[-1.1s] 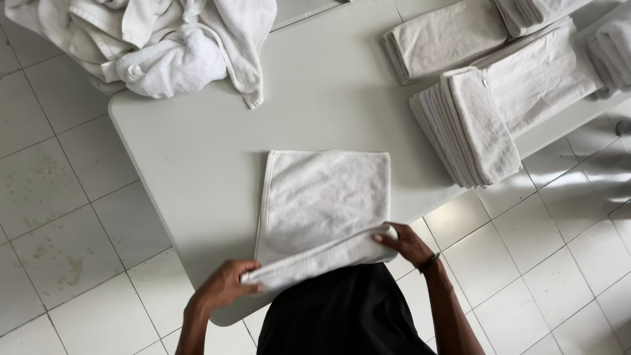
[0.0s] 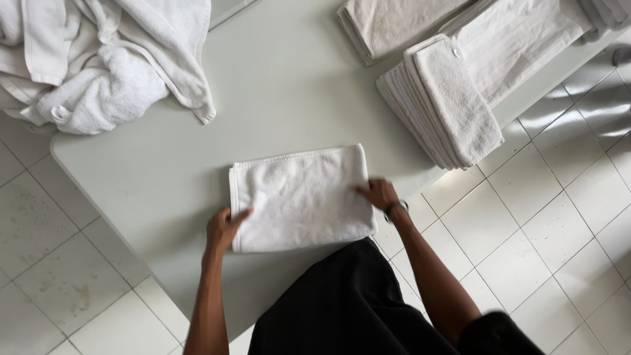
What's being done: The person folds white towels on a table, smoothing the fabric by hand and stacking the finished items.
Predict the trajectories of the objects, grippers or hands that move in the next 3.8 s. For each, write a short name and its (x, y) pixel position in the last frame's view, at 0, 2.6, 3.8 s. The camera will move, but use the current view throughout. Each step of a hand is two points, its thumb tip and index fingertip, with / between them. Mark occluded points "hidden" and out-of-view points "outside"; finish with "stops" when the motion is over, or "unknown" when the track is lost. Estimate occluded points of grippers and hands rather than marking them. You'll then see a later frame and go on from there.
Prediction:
white hand towel: (301, 199) outside outside
left hand: (254, 211)/(238, 227) (545, 140)/(528, 145) outside
right hand: (352, 191)/(367, 195) (624, 179)/(607, 186) outside

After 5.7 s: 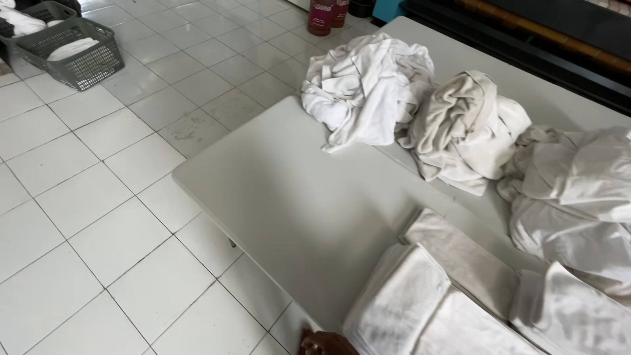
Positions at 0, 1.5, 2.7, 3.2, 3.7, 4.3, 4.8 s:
white hand towel: (363, 120) (298, 104) (306, 149) (318, 144) (310, 149) (317, 131) (320, 112)
right hand: outside/(305, 352) (254, 199)/(253, 201) (315, 261)/(321, 264) (326, 228)/(333, 237) (316, 244)/(319, 257) (352, 191)/(354, 187) (353, 155)/(366, 153)

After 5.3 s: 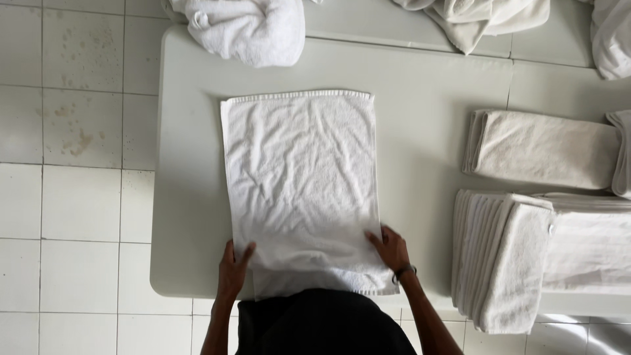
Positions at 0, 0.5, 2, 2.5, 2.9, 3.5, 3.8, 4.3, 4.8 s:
white hand towel: (304, 192) (305, 199) (302, 182) (305, 191) (312, 223) (312, 224) (308, 209) (306, 200) (309, 197)
left hand: (257, 249)/(244, 242) (255, 284)/(244, 280) (250, 250)/(233, 237) (238, 268)/(232, 266) (249, 286)/(246, 286) (232, 214)/(233, 219) (232, 157)/(232, 163) (230, 149)/(230, 153) (256, 276)/(248, 263)
right hand: (367, 235)/(379, 244) (385, 282)/(389, 283) (373, 235)/(379, 229) (385, 254)/(383, 256) (386, 268)/(393, 283) (389, 195)/(396, 203) (371, 142)/(382, 148) (370, 129)/(379, 136) (376, 251)/(385, 232)

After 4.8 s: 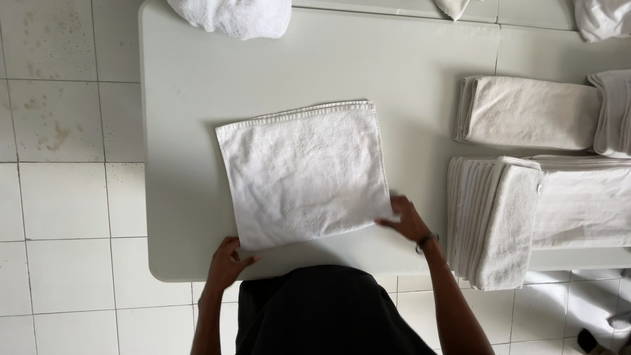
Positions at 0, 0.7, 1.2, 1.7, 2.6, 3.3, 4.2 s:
white hand towel: (306, 176) (313, 211) (311, 213) (312, 209) (310, 202) (308, 216) (317, 207)
left hand: (259, 256)/(249, 245) (257, 266)/(251, 264) (254, 260)/(248, 266) (238, 165)/(231, 167) (303, 227)/(295, 201) (290, 279)/(285, 249) (279, 288)/(284, 270)
right hand: (375, 224)/(383, 206) (384, 236)/(391, 243) (387, 232)/(392, 244) (367, 145)/(375, 147) (329, 210)/(324, 189) (348, 236)/(347, 212) (275, 276)/(275, 261)

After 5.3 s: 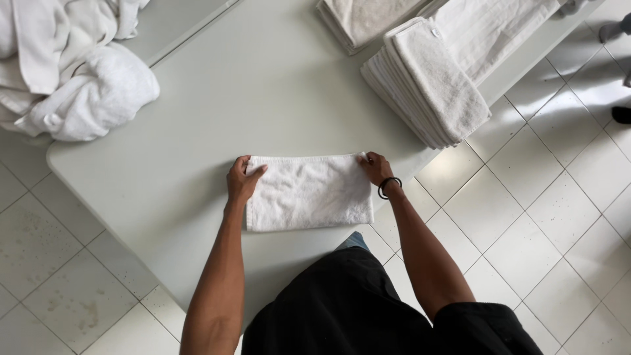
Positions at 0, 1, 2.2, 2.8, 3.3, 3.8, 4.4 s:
white hand towel: (310, 192) (301, 208) (397, 211) (546, 169) (590, 32) outside outside
left hand: (270, 164)/(255, 158) (256, 249)/(251, 255) (346, 208)/(333, 220) (476, 172)/(494, 165) (516, 44)/(499, 53) outside outside
right hand: (351, 157)/(359, 164) (358, 226)/(361, 232) (442, 200)/(434, 208) unknown

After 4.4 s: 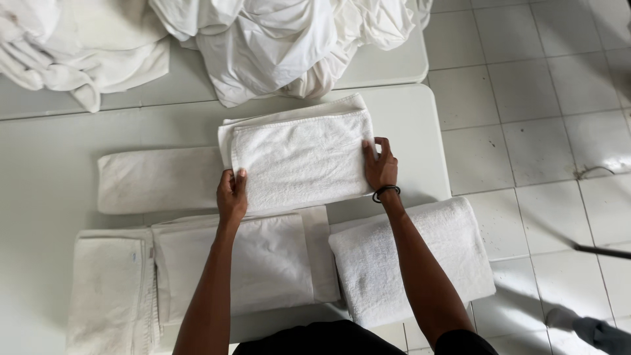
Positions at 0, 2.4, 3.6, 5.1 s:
white hand towel: (304, 161) (148, 193) stops
left hand: (242, 170)/(245, 178) outside outside outside
right hand: (364, 143)/(372, 146) (15, 348)/(17, 319) outside outside

